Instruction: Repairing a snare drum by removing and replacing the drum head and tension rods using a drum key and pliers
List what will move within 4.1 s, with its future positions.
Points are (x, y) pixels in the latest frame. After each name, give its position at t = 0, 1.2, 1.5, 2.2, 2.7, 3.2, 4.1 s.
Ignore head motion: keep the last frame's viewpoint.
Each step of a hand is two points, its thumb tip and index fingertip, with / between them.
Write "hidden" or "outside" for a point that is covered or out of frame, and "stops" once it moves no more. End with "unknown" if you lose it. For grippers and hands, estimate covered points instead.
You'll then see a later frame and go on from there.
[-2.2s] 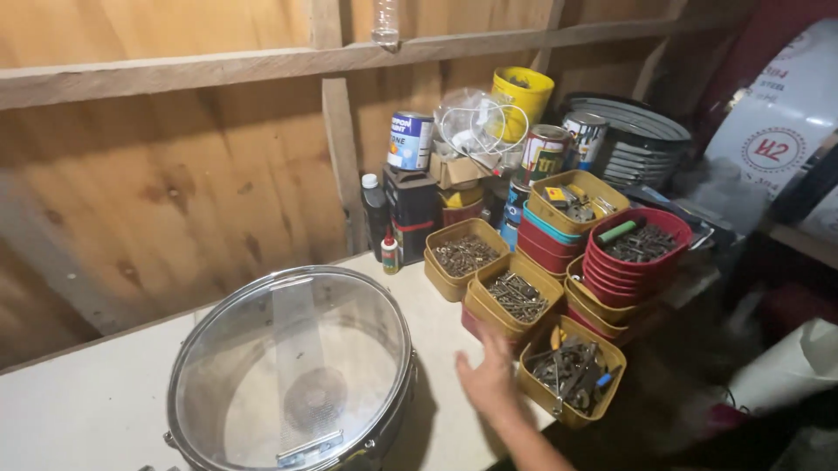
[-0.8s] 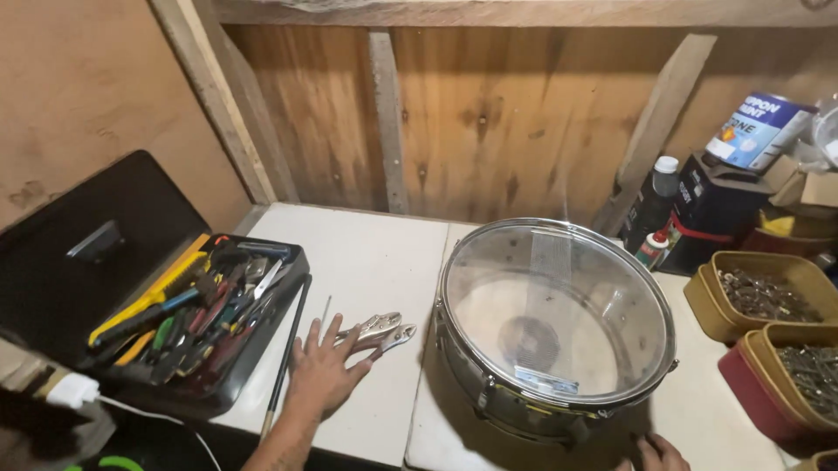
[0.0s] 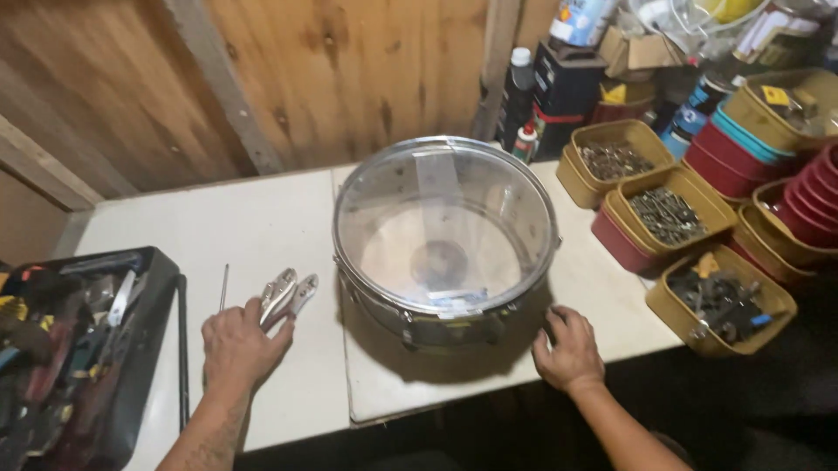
chrome snare drum: (444, 243) (444, 243) (444, 243) (444, 243) (444, 243) (444, 243) (462, 326)
red-handled pliers: (296, 304) (244, 332) stops
silver locking pliers: (275, 296) (216, 340) stops
green-handled screwdriver: (220, 304) (193, 336) stops
left hand: (290, 324)/(260, 303) (323, 359)/(292, 356) (324, 358)/(296, 354) (324, 360)/(293, 357) (325, 358)/(293, 355) (318, 369)/(289, 360) (315, 375)/(294, 367)
right hand: (542, 334)/(548, 311) (541, 331)/(544, 312) (540, 332)/(543, 313) (460, 269)/(423, 243) (481, 243)/(467, 220) (508, 272)/(500, 257) (481, 282)/(497, 246)

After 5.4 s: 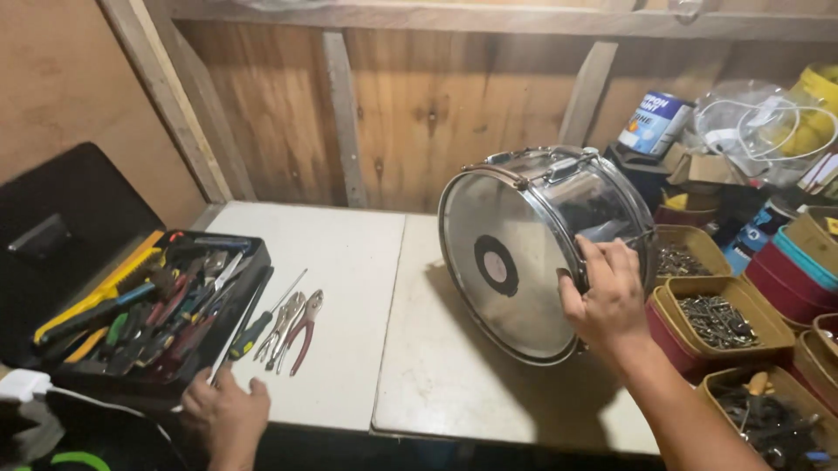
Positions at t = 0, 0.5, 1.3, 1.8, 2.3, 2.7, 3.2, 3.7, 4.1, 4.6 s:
chrome snare drum: (547, 254) (553, 275) (529, 315) (540, 312) (543, 311) (545, 304) (525, 313) (517, 322) (503, 318) (505, 299)
left hand: (252, 380)/(228, 368) (347, 411)/(332, 393) (470, 332)/(475, 304) (486, 331)/(498, 305) (478, 322)/(493, 295) (484, 303)/(486, 271) (479, 367)/(473, 344) (483, 373)/(481, 350) (539, 393)/(528, 381) (483, 357)/(470, 330)
right hand: (569, 278)/(581, 238) (541, 263)/(557, 245) (558, 230)/(565, 216) (587, 226)/(594, 209) (587, 223)/(595, 208) (584, 215)/(594, 203) (638, 247)/(631, 243) (630, 311)/(632, 301) (589, 295)/(607, 269) (563, 353)/(587, 345)

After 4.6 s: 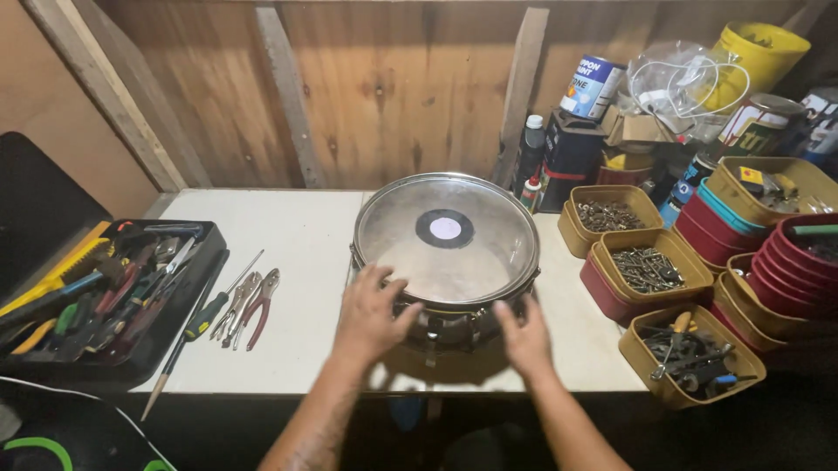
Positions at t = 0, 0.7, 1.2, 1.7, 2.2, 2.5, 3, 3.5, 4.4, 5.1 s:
left hand: (419, 310)/(407, 287) (470, 368)/(469, 354) (426, 346)/(425, 306) (407, 361)/(406, 342) (424, 313)/(391, 306) (432, 322)/(396, 309) (434, 314)/(395, 311) (434, 311)/(396, 309) (428, 304)/(398, 311) (428, 300)/(398, 312)
right hand: (496, 302)/(523, 296) (536, 269)/(582, 258) (517, 282)/(550, 258) (505, 308)/(547, 298) (474, 362)/(477, 363) (460, 353)/(449, 356) (464, 351)/(450, 350) stops

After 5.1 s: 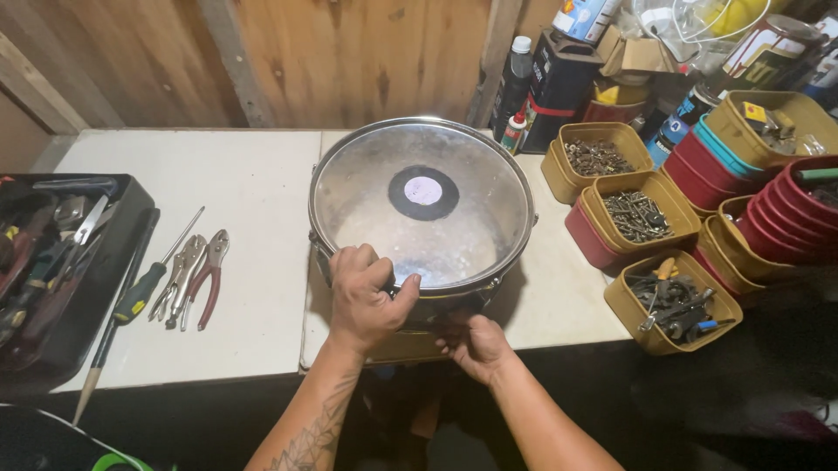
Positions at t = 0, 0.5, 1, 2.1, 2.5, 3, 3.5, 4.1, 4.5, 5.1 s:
left hand: (419, 278)/(383, 293) (420, 276)/(385, 291) (418, 277)/(387, 290) (413, 275)/(387, 289) (414, 275)/(388, 292) (418, 247)/(393, 257) (438, 243)/(409, 227) stops

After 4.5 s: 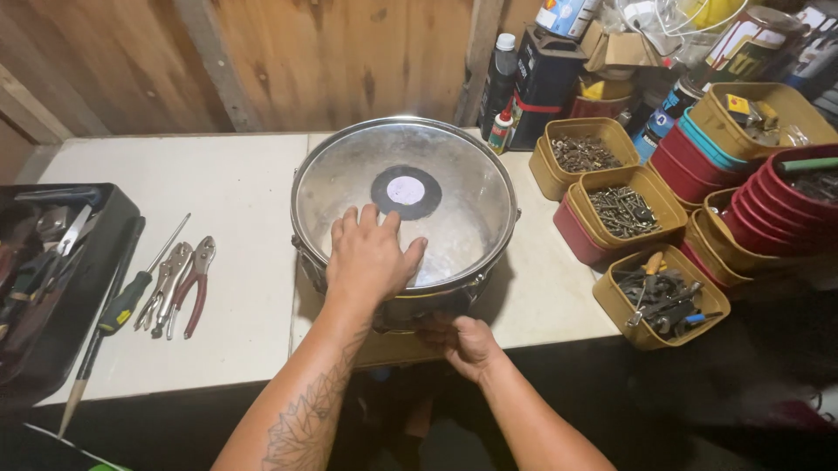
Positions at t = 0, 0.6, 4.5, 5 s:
right hand: (438, 315)/(422, 311) (440, 326)/(430, 319) (629, 207)/(626, 206) (627, 220)/(620, 210)

